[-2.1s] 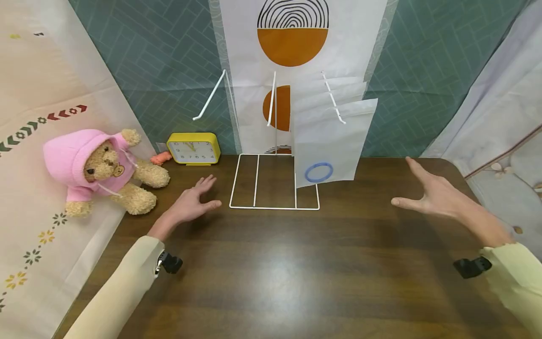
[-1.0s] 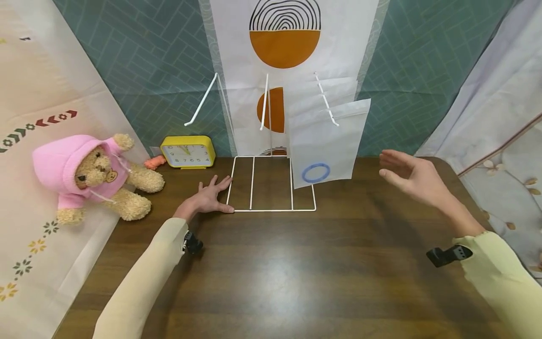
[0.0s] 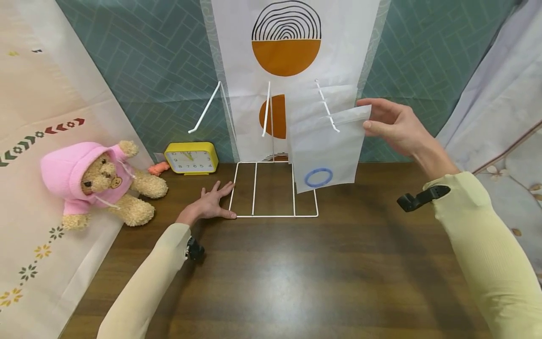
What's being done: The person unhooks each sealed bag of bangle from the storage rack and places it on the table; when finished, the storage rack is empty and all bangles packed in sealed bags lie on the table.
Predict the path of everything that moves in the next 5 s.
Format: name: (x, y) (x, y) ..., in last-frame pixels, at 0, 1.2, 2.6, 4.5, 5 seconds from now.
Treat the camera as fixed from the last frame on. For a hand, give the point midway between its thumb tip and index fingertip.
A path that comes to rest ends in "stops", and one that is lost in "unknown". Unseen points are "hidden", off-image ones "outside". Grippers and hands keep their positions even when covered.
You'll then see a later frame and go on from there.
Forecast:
sealed bag with blue bangle: (328, 149) (330, 152) (338, 167) hidden (452, 198)
right hand: (358, 114) (347, 118) (362, 128) unknown

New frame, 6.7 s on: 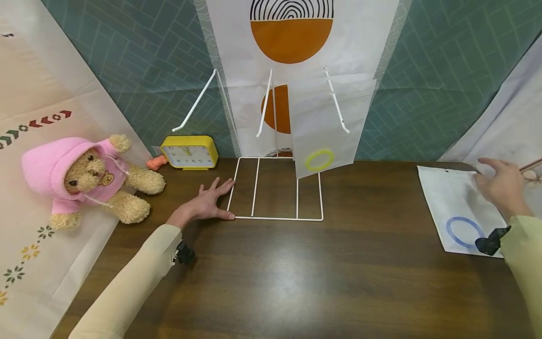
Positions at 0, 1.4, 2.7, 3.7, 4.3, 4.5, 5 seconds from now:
sealed bag with blue bangle: (458, 210) (467, 258) stops
right hand: (482, 166) (420, 123) (375, 87) (361, 89) (346, 92) (344, 92) (341, 93)

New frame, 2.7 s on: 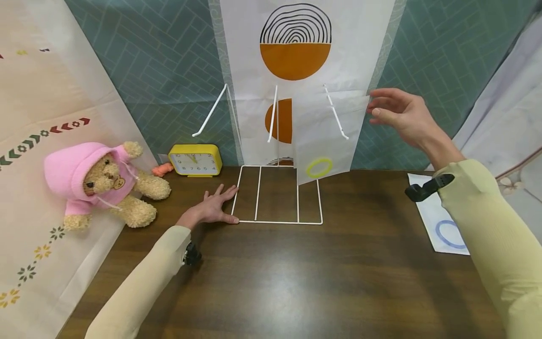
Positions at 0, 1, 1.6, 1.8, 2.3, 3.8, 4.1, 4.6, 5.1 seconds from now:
sealed bag with yellow bangle: (328, 139) (330, 139) (331, 140) (331, 141) (331, 142) (337, 157) (339, 163) (342, 170) (345, 173)
right hand: (369, 102) (357, 103) (344, 106) (342, 106) (340, 107) (350, 120) (352, 123) (358, 130) (364, 130)

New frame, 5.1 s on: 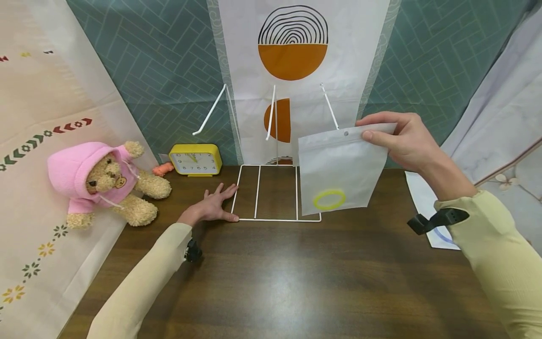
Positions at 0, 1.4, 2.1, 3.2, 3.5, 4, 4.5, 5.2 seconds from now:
sealed bag with yellow bangle: (342, 170) (403, 200) (394, 195) (382, 196) (380, 197) (379, 199) (379, 201) (379, 204)
right hand: (359, 129) (427, 168) (412, 155) unknown

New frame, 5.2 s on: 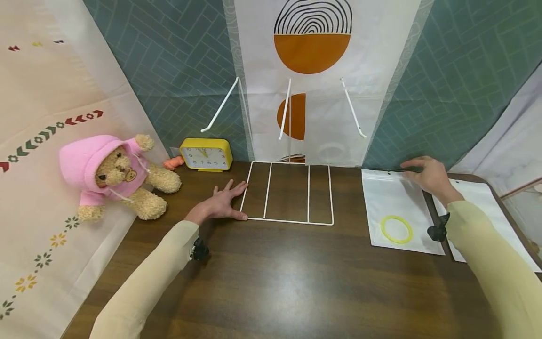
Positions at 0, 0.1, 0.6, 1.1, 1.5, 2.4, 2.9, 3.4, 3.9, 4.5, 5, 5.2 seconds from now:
sealed bag with white bangle: (342, 127) (342, 127) (342, 127) (342, 127) (342, 127) (341, 126) (341, 127) (341, 127) (340, 128) (341, 130) (345, 134) (346, 138)
right hand: (403, 169) (404, 167) (402, 151) (397, 122) (391, 102) (371, 89) (364, 90) (360, 90) (355, 91) (356, 91) (360, 96) (362, 100)

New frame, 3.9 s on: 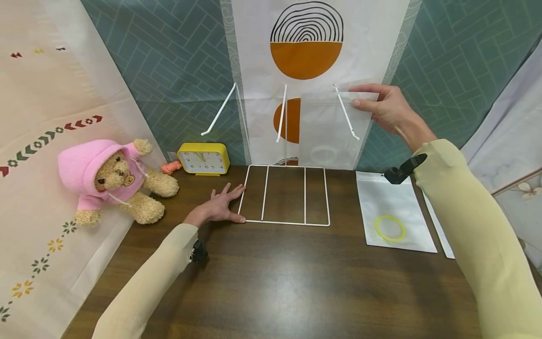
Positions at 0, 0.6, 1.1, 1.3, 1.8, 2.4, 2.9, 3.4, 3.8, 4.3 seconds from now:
sealed bag with white bangle: (335, 131) (336, 133) (339, 137) (340, 141) (344, 147) (350, 160) (353, 169) (363, 175) (385, 185) (410, 210)
right hand: (348, 95) (348, 95) (353, 100) (354, 104) (359, 111) (365, 122) (370, 131) (389, 135) (413, 148) (443, 179)

